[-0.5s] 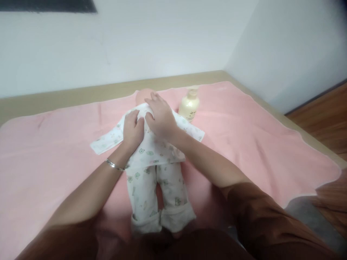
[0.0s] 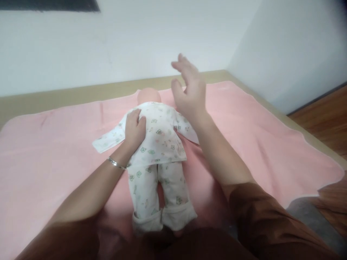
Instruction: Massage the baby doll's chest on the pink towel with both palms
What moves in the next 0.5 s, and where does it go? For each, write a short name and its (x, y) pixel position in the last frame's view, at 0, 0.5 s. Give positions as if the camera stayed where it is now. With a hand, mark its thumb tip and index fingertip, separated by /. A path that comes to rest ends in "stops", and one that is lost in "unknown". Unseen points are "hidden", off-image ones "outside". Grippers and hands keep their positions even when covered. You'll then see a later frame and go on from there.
right hand: (176, 78)/(168, 66) (178, 84)/(179, 87)

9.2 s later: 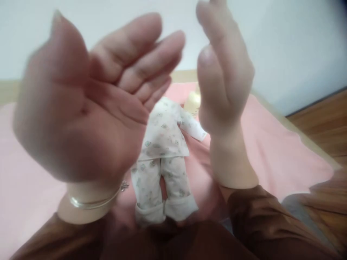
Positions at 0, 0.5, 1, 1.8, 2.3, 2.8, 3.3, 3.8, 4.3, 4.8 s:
left hand: (67, 23)/(169, 22) (141, 77)/(143, 62) (143, 111)/(142, 114) (144, 104)/(149, 104) (140, 103)/(147, 103) (142, 105)/(147, 103) (154, 116)/(152, 106) (147, 105)/(149, 109) (149, 110)/(149, 113) (148, 107)/(150, 111)
right hand: (217, 32)/(199, 4) (178, 71)/(172, 45) (151, 112)/(144, 109) (152, 113)/(161, 102) (152, 111)/(155, 98) (150, 111)/(146, 105) (156, 103)/(164, 100) (151, 114)/(155, 102) (155, 109)/(163, 105) (155, 112)/(157, 106)

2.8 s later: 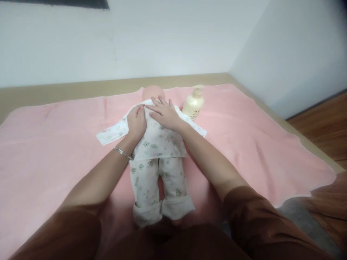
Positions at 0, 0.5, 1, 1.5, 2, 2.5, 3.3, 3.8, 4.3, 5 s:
left hand: (142, 108)/(147, 106) (154, 119)/(151, 109) (147, 108)/(149, 112) (148, 113)/(148, 116) (148, 110)/(150, 114) (147, 109)/(150, 118) (145, 110)/(147, 114) (150, 122)/(150, 121) (147, 111)/(149, 115) (152, 112)/(148, 104)
right hand: (149, 114)/(146, 108) (155, 106)/(164, 104) (150, 116)/(154, 105) (154, 111)/(162, 108) (154, 115)/(156, 109) unknown

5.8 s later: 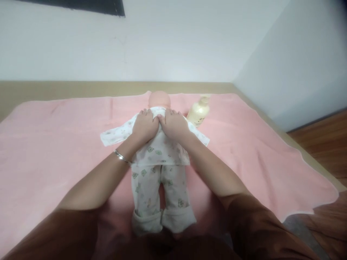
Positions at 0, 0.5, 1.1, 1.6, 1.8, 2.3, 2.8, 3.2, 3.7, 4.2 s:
left hand: (155, 117)/(152, 113) (154, 112)/(153, 117) (157, 118)/(152, 115) (155, 116)/(154, 119) (151, 111)/(152, 117) (155, 123)/(153, 123) (154, 115)/(154, 120) (154, 121)/(156, 123) (154, 118)/(155, 118) (154, 118)/(155, 119)
right hand: (160, 115)/(166, 113) (157, 120)/(167, 112) (163, 112)/(167, 113) (160, 119)/(166, 115) (161, 122)/(158, 121) (161, 114)/(165, 112) (160, 118)/(164, 115) (159, 116)/(166, 111) (160, 120)/(161, 119) (160, 116)/(165, 114)

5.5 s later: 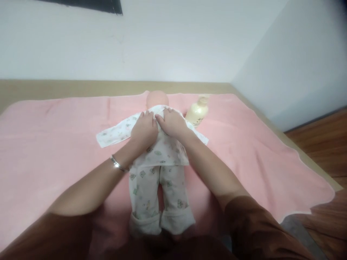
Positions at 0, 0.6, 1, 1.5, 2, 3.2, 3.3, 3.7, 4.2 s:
left hand: (153, 120)/(157, 120) (152, 119)/(154, 118) (152, 118)/(154, 116) (152, 118)/(152, 112) (149, 117)/(152, 113) (148, 117)/(153, 113) (148, 117)/(153, 114) (149, 118)/(152, 113) (152, 119)/(152, 112)
right hand: (157, 114)/(164, 114) (159, 118)/(164, 113) (157, 123)/(160, 113) (162, 117)/(163, 110) (160, 120)/(156, 109) (159, 120)/(152, 109) (157, 124)/(150, 116) (162, 125)/(153, 115) (224, 82)/(219, 65)

